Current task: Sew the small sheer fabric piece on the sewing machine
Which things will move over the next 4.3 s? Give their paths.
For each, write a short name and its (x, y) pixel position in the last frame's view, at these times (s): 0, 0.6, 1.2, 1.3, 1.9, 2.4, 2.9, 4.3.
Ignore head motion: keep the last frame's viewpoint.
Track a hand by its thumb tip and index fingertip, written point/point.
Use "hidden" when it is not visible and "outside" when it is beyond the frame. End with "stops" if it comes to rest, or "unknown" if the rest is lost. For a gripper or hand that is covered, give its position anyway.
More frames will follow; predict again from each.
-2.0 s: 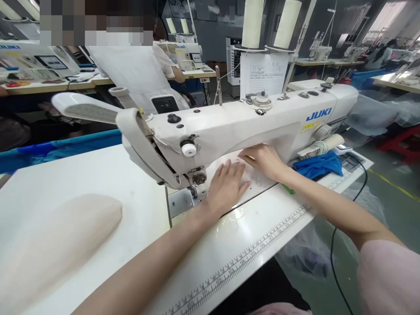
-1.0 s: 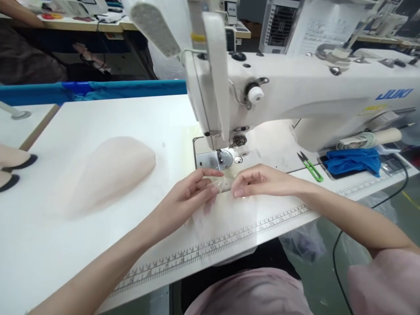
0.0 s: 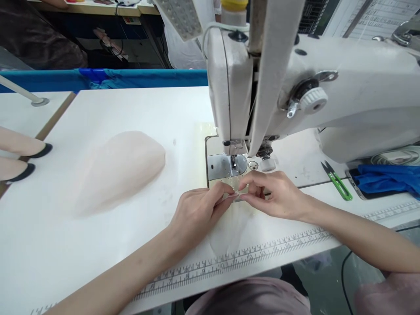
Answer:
small sheer fabric piece: (235, 213) (235, 213) (234, 219) (234, 219) (237, 198) (241, 191) (239, 188) (240, 202)
left hand: (232, 194)/(229, 196) (233, 195)/(228, 198) (233, 198)/(238, 186) (235, 201)/(240, 198) (229, 190)/(237, 183) (234, 192)/(240, 183) (234, 188)/(238, 177) (222, 203)/(224, 205)
right hand: (244, 196)/(239, 192) (244, 197)/(240, 192) (248, 205)/(246, 213) (249, 209)/(249, 216) (241, 179)/(237, 183) (249, 172)/(247, 173) (245, 176)/(241, 169) (260, 194)/(263, 202)

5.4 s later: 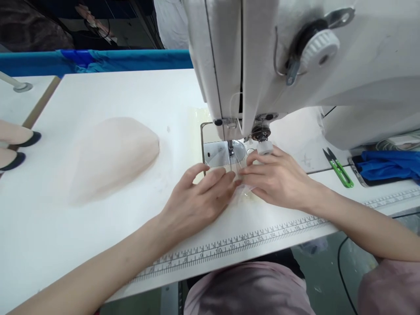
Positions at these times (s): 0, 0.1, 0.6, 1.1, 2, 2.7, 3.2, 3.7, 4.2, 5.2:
small sheer fabric piece: (239, 182) (238, 178) (236, 168) (235, 166) (235, 166) (233, 161) (233, 157) (231, 157) (232, 156) (229, 165)
left hand: (229, 188)/(234, 187) (226, 190)/(238, 183) (227, 181)/(237, 171) (226, 169)/(233, 161) (229, 176)/(235, 170) (224, 169)/(235, 161) (222, 167)/(232, 161) (221, 164)/(232, 157) (222, 162)/(232, 156) (222, 168)/(233, 159)
right hand: (251, 176)/(248, 185) (251, 176)/(249, 185) (248, 165)/(242, 172) (248, 159)/(239, 159) (246, 167)/(240, 171) (244, 160)/(238, 164) (247, 160)/(237, 164) (245, 158)/(238, 159) (243, 156)/(239, 157) (246, 167)/(236, 169)

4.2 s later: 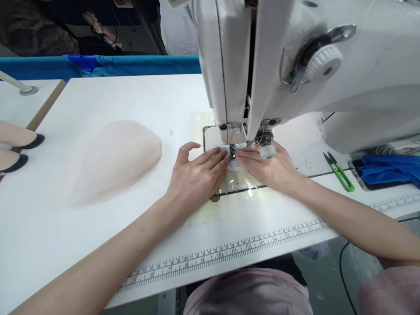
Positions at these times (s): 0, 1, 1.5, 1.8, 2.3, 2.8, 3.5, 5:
small sheer fabric piece: (234, 159) (231, 168) (237, 171) (237, 171) (237, 170) (236, 175) (236, 169) (237, 169)
left hand: (224, 166)/(234, 159) (224, 171)/(236, 163) (235, 184)/(238, 164) (237, 184)/(238, 165) (237, 184)/(239, 163) (229, 187)/(235, 180) (227, 191)/(236, 175) (226, 189)/(240, 176)
right hand: (245, 159)/(241, 161) (248, 170)/(238, 172) (245, 166)/(241, 164) (244, 165)/(240, 163) (244, 166)/(240, 163) (244, 178)/(241, 174) (247, 177)/(247, 185) (248, 177)/(246, 185)

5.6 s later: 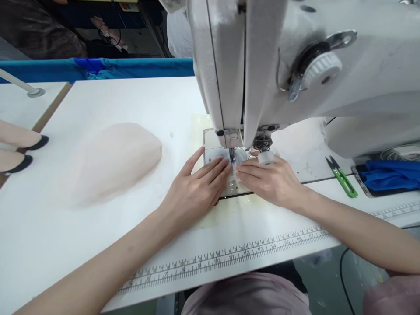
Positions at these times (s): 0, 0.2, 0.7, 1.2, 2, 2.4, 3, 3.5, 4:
small sheer fabric piece: (234, 168) (234, 170) (232, 168) (233, 166) (233, 162) (210, 175) (231, 184) (235, 194) (236, 197)
left hand: (225, 183)/(236, 169) (229, 192)/(239, 177) (228, 188)/(235, 173) (229, 184)/(235, 168) (228, 177)/(228, 156) (239, 222)/(236, 213) (222, 180)/(221, 185) (242, 205)/(229, 187) (243, 203)/(232, 188)
right hand: (245, 173)/(239, 178) (241, 180)/(238, 176) (240, 176)/(239, 172) (240, 172)/(239, 167) (246, 166)/(250, 168) (239, 189)/(223, 186) (241, 185)/(230, 164) (234, 187)/(241, 191) (241, 185)/(239, 187)

